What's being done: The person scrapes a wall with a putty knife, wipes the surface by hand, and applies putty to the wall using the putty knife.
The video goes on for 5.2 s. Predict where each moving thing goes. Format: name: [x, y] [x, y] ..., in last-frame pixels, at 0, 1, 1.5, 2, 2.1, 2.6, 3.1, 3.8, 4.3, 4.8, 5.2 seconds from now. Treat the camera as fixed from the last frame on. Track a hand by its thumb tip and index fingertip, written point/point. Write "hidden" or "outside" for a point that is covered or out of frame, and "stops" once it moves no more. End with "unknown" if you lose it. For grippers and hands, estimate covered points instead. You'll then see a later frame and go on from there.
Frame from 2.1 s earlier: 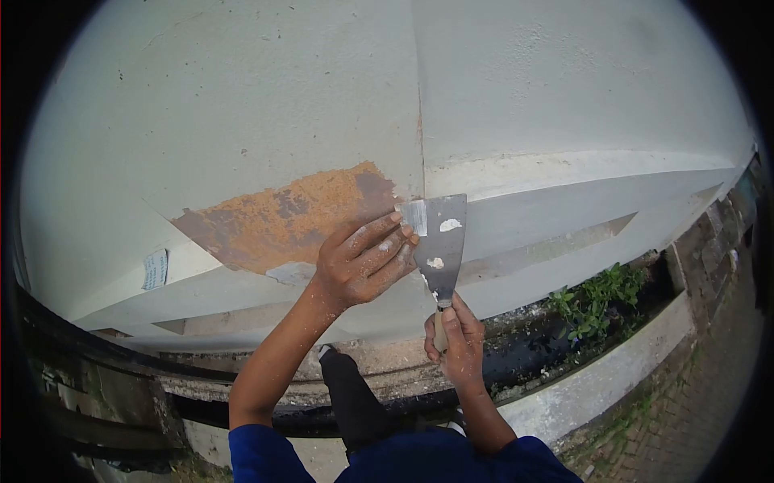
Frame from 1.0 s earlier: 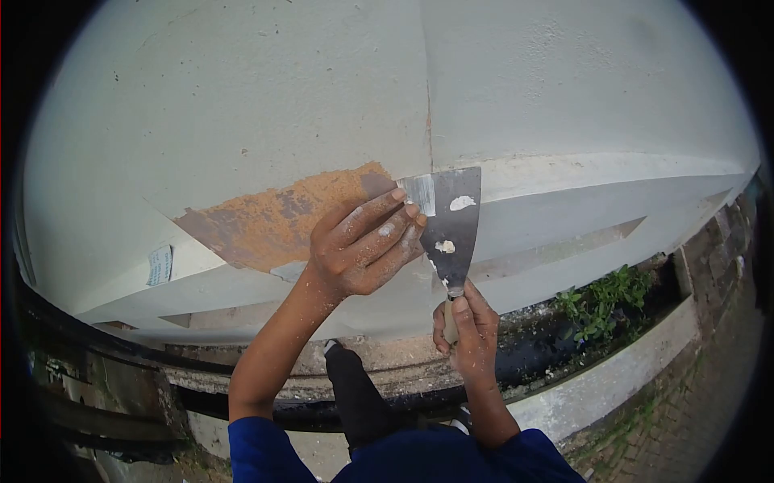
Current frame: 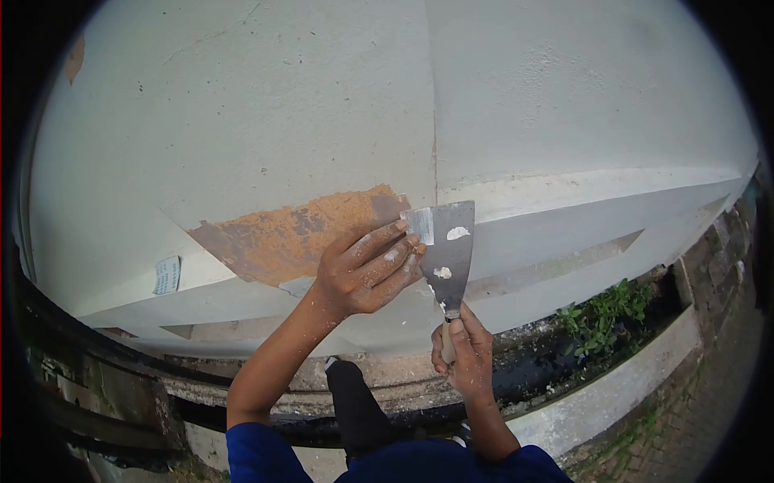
metal putty knife with pale handle: [446, 278] [446, 271] [553, 372] [541, 398] [539, 402] [530, 418] [504, 445] [470, 434] [459, 426] [452, 422] [461, 386]
left hand: [416, 259]/[414, 252] [411, 260]/[416, 246] [442, 344]/[441, 324] [524, 402]/[521, 383] [512, 401]/[510, 387] [468, 406]/[462, 397] [508, 422]/[503, 393] [443, 414]/[447, 410] [424, 415]/[430, 411] [415, 412]/[419, 412] [386, 368]/[388, 369]
right hand: [453, 316]/[439, 292] [453, 311]/[438, 290] [549, 401]/[543, 397] [508, 468]/[505, 472] [505, 468]/[503, 472] [527, 432]/[528, 434] [504, 460]/[504, 453] [490, 455]/[485, 451] [477, 451]/[473, 447] [468, 446]/[467, 442] [470, 418]/[467, 405]

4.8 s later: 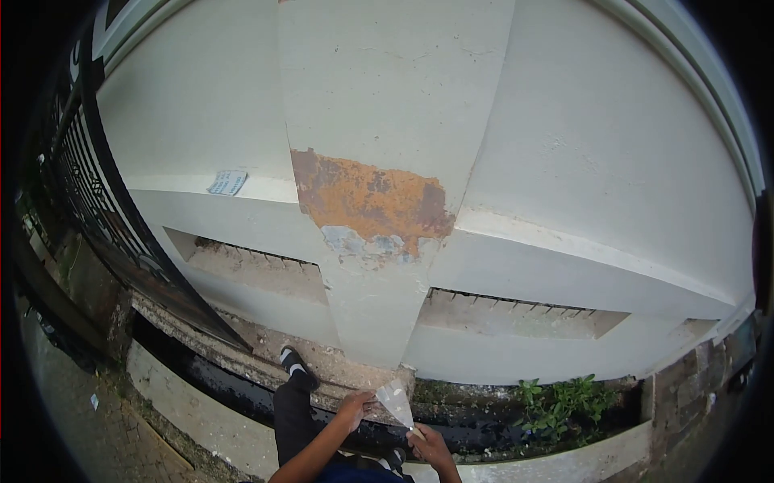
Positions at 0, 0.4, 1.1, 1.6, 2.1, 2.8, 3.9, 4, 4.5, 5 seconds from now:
metal putty knife with pale handle: [400, 411] [423, 371] [445, 358] [461, 281] [456, 271] stops
left hand: [371, 391]/[374, 394] [371, 328]/[371, 332] [424, 256]/[438, 238] [438, 253]/[448, 237] stops
right hand: [409, 433]/[407, 432] [421, 401]/[422, 391] [436, 388]/[437, 377] [453, 317]/[453, 299] [452, 301]/[446, 286] [456, 295]/[448, 280] [448, 300]/[459, 283] stops

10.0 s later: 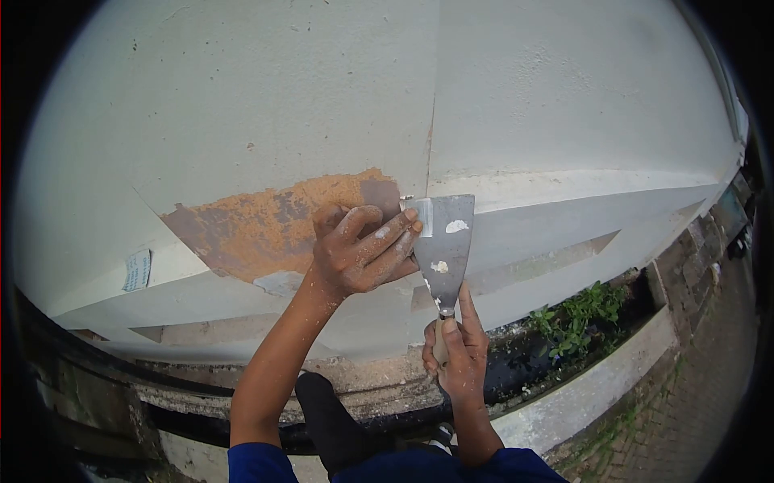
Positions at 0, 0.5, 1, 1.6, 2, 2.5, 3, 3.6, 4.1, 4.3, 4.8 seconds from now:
metal putty knife with pale handle: [443, 273] [443, 270] [441, 259] [443, 269] [444, 266] [443, 269] [440, 260] [438, 261] [431, 249] [429, 259] [428, 265]
left hand: [419, 261]/[412, 232] [420, 259]/[415, 230] [419, 251]/[416, 227] [418, 255]/[414, 226] [418, 251]/[414, 222] [413, 244]/[410, 219] [413, 244]/[407, 216] [409, 244]/[403, 215] [399, 233]/[394, 205] [399, 237]/[392, 209] [390, 237]/[386, 209]
right hand: [448, 315]/[455, 278] [446, 316]/[456, 279] [444, 310]/[454, 274] [447, 315]/[455, 278] [443, 312]/[456, 273] [443, 316]/[457, 277] [443, 313]/[455, 272] [440, 314]/[454, 273] [434, 306]/[448, 264] [434, 307]/[446, 266] [430, 312]/[445, 270]

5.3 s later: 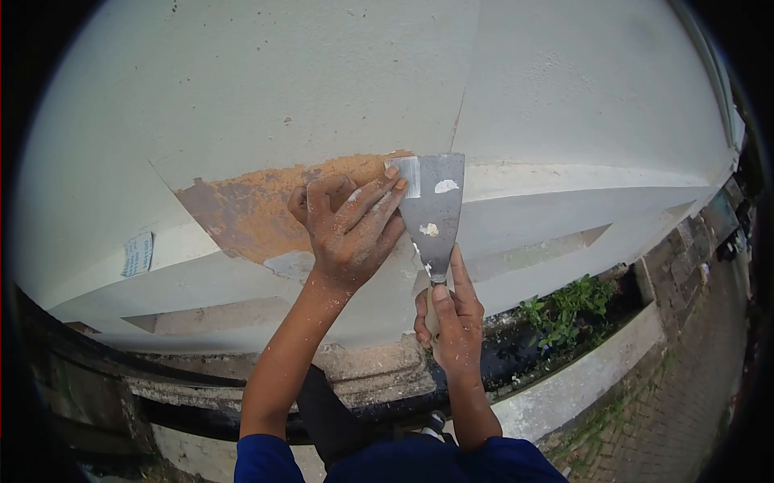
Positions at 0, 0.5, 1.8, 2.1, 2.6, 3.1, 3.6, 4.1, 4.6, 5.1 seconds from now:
metal putty knife with pale handle: [433, 237] [428, 231] [426, 245] [422, 249] [421, 236] [507, 285] [463, 250] [464, 250] [465, 255] [462, 259]
left hand: [404, 218]/[400, 191] [396, 210]/[395, 186] [394, 230]/[393, 207] [391, 228]/[392, 206] [388, 208]/[390, 187] [422, 289]/[437, 278] [434, 237]/[441, 217] [439, 243]/[443, 215] [440, 245]/[442, 220] [437, 250]/[442, 226]
right hand: [439, 288]/[450, 248] [432, 284]/[444, 245] [428, 294]/[438, 257] [424, 300]/[436, 261] [425, 287]/[436, 246] [506, 320]/[511, 292] [469, 293]/[470, 261] [468, 292]/[471, 260] [467, 295]/[471, 264] [466, 295]/[468, 266]

